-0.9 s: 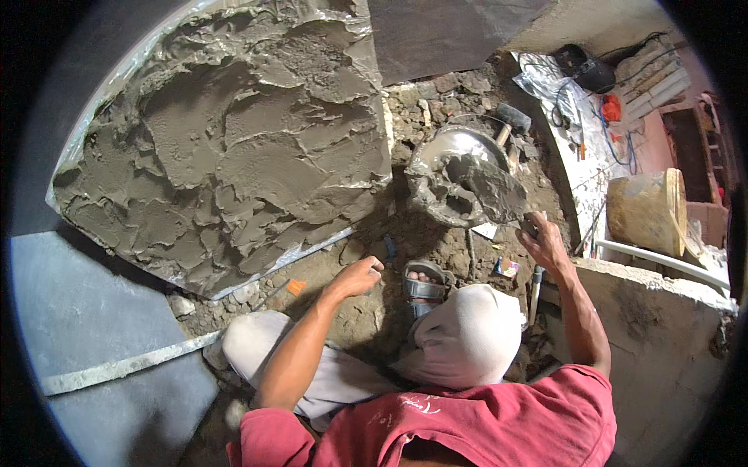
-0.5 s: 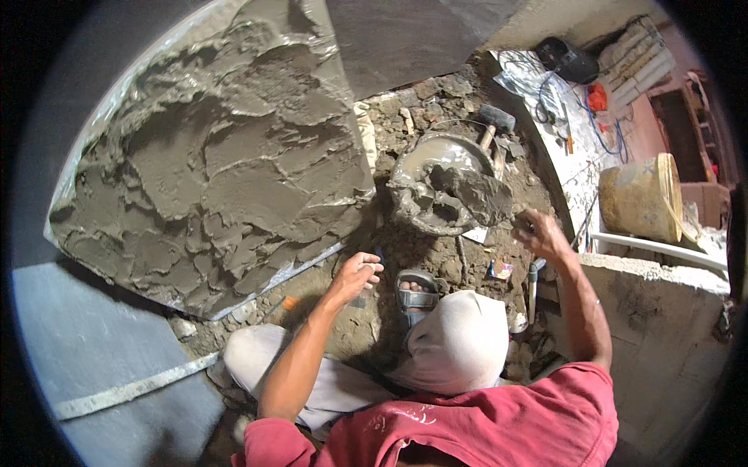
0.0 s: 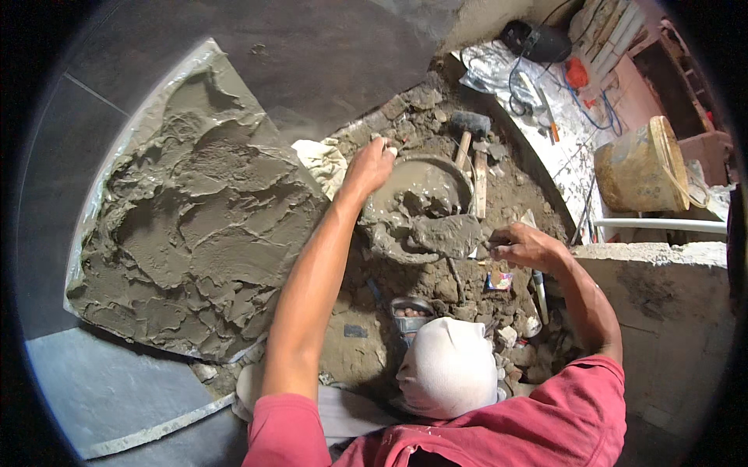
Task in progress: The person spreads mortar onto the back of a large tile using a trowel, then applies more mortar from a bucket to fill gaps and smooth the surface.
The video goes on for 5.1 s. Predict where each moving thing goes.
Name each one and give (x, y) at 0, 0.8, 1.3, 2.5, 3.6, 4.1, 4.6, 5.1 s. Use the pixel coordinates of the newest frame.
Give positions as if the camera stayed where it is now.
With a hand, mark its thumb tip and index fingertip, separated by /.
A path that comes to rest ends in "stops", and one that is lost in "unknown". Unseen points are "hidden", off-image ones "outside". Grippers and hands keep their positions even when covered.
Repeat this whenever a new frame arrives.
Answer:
metal mortar trowel: (458, 237) (463, 261) (412, 292) (405, 270) (419, 211) (439, 222) (429, 210) (438, 219)
left hand: (387, 151)/(384, 145) (337, 280)/(342, 271) (326, 292)/(332, 282) (331, 285)/(338, 280) (328, 289)/(334, 283) stops
right hand: (500, 254)/(494, 242) (508, 282)/(500, 270) (448, 316)/(441, 302) (439, 299)/(440, 284) (432, 197)/(431, 193) (484, 217)/(479, 202) (454, 183)/(454, 183) (473, 219)/(474, 205)

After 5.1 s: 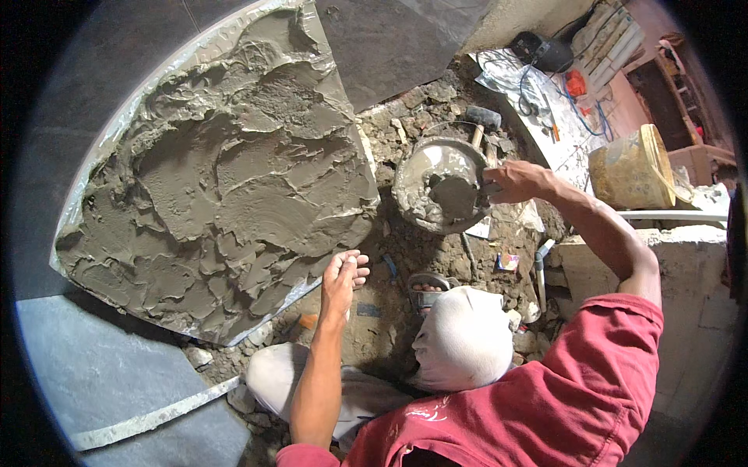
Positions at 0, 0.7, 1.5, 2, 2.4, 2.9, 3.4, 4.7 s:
metal mortar trowel: (460, 193) (448, 201) (457, 183) (461, 198) (462, 200) (461, 187) (394, 203) (181, 294)
left hand: (353, 258)/(357, 253) (347, 255)/(354, 250) (353, 256)/(358, 250) (356, 256)/(361, 250) (361, 257)/(366, 254) (369, 264)/(371, 261) (411, 303)/(405, 292) (409, 291)/(403, 283)
right hand: (494, 193)/(494, 182) (491, 198)/(491, 196) (497, 182)/(494, 178) (491, 200)/(489, 197) (494, 201)/(487, 198) (506, 216)/(501, 202) (466, 241)/(454, 204) (244, 279)/(215, 276)

